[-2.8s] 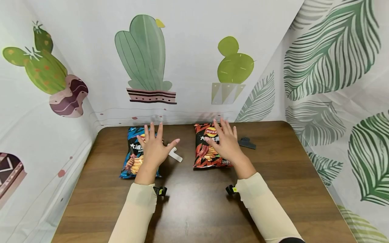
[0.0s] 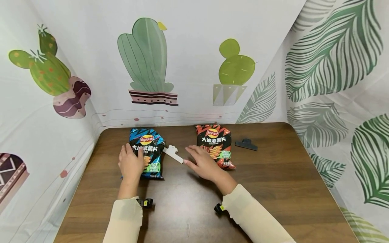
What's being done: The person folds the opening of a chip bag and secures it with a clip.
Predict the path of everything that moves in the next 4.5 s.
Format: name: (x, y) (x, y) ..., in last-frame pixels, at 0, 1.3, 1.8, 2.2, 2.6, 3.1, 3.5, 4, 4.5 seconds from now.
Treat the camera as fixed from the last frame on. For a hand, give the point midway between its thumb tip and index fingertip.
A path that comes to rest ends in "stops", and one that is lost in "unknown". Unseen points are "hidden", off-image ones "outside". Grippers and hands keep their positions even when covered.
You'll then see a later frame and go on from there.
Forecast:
blue chip bag: (146, 154) (150, 155) (155, 154) (158, 155) (162, 154) (165, 153) (166, 153) (168, 155) (170, 157)
left hand: (134, 146) (136, 150) (141, 150) (144, 151) (149, 151) (152, 150) (156, 151) (159, 154) (161, 159)
right hand: (186, 155) (178, 162) (177, 162) (177, 161) (179, 158) (182, 154) (185, 151) stops

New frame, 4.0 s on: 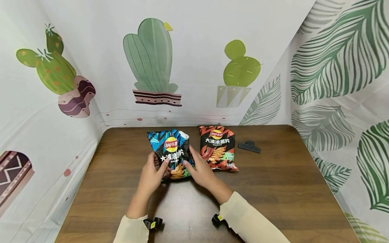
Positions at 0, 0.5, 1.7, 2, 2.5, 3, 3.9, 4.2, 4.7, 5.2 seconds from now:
blue chip bag: (171, 156) (173, 158) (174, 164) (174, 165) (173, 166) (173, 167) (174, 169) stops
left hand: (162, 155) (164, 160) (158, 139) (165, 140) (167, 144) (167, 145) (165, 147) stops

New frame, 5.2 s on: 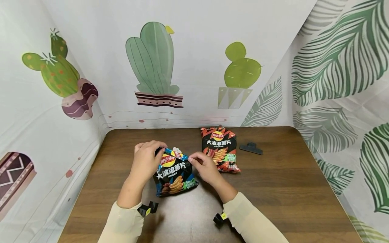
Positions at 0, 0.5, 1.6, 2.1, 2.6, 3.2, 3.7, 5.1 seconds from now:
blue chip bag: (173, 172) (171, 173) (168, 174) stops
left hand: (167, 149) (164, 149) (161, 150) stops
right hand: (190, 160) (188, 162) (186, 160) (184, 157) (183, 155) (182, 153) stops

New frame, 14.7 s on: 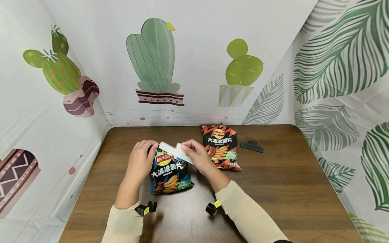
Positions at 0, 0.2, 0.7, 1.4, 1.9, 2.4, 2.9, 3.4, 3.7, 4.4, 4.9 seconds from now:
left hand: (158, 145) (158, 145) (157, 144) (157, 144) (158, 142) (148, 136) (143, 141) (152, 152) (156, 156) (159, 160) (159, 162)

